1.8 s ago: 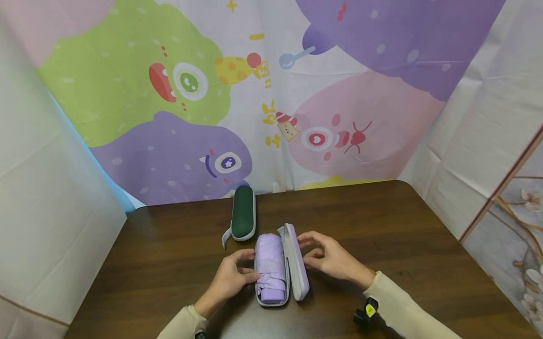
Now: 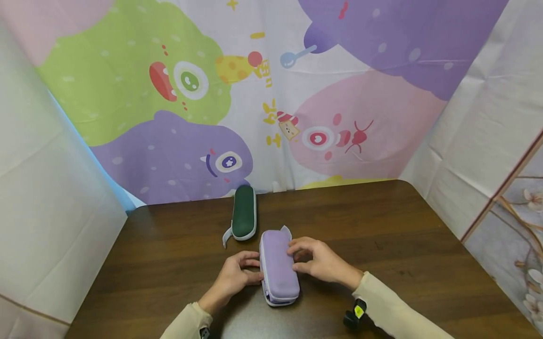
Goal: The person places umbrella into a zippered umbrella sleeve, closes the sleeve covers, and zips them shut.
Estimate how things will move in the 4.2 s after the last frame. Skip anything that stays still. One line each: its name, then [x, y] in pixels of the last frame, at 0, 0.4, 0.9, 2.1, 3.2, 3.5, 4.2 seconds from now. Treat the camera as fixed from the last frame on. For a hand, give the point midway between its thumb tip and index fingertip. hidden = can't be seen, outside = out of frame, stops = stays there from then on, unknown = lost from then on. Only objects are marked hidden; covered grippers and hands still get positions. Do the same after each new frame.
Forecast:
left hand: [260, 261] [260, 261] [256, 256] [273, 242] [276, 251] stops

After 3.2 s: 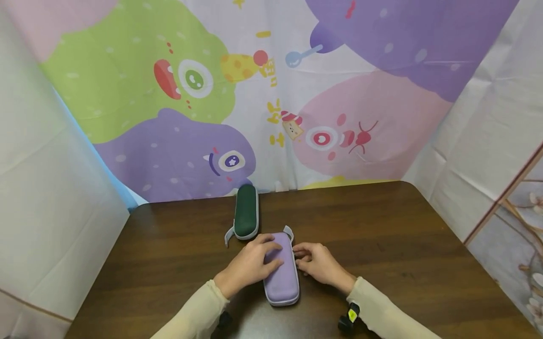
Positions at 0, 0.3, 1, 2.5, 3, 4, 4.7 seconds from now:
right hand: [290, 252] [290, 252] [293, 254] [296, 264] [297, 266] [298, 273] [298, 275]

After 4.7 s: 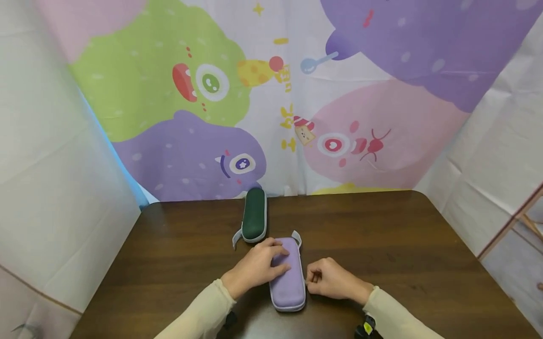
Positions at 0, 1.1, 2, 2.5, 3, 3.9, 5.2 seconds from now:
right hand: [305, 281] [306, 280] [305, 281] [306, 282] [306, 286] [308, 289] [320, 291]

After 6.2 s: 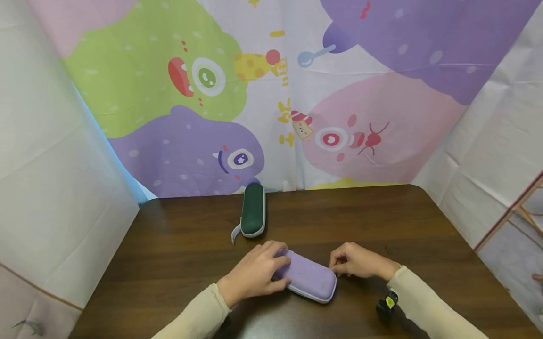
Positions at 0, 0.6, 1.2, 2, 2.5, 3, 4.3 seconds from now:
left hand: [286, 266] [290, 265] [304, 268] stops
right hand: [327, 267] [323, 260] [320, 255] [321, 254] [325, 254] [328, 256] [329, 254]

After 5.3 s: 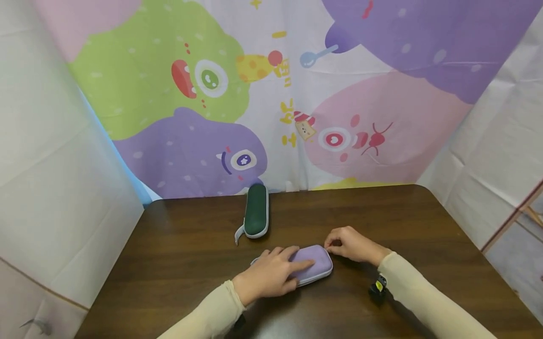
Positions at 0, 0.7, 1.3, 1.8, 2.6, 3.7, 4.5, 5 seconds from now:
right hand: [321, 246] [322, 248] [326, 250] [329, 254] [328, 256] [330, 262] stops

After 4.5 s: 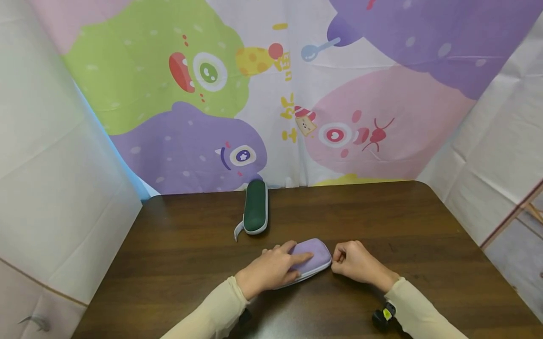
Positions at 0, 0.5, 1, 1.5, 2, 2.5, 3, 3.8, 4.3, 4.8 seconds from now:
lavender zippered umbrella case: [300, 264] [299, 264] [298, 263] [295, 270] [297, 272] [301, 275] stops
left hand: [302, 259] [302, 259] [303, 258] [300, 260] [299, 264] [302, 270] [304, 278] stops
right hand: [330, 260] [330, 261] [328, 261] [318, 246] [310, 242] stops

